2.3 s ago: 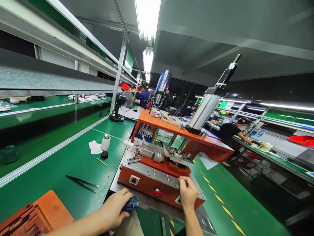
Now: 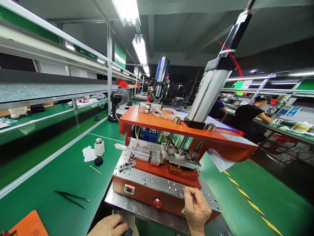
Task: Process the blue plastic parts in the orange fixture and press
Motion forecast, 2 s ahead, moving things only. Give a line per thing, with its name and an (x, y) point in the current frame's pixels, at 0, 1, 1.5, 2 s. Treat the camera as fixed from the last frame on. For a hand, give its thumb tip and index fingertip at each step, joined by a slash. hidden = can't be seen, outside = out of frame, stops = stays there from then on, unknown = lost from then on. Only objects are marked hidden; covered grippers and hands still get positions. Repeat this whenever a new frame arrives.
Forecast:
blue plastic part: (128, 233) (128, 235) (123, 229) (169, 172)
blue plastic part: hidden hidden (181, 163) (189, 163)
left hand: outside/(129, 228) (123, 235)/(128, 230) (116, 235)/(126, 218) (171, 180)/(170, 166)
right hand: (186, 188)/(184, 192) (186, 187)/(184, 191) (191, 178)/(188, 179) (190, 167)/(190, 161)

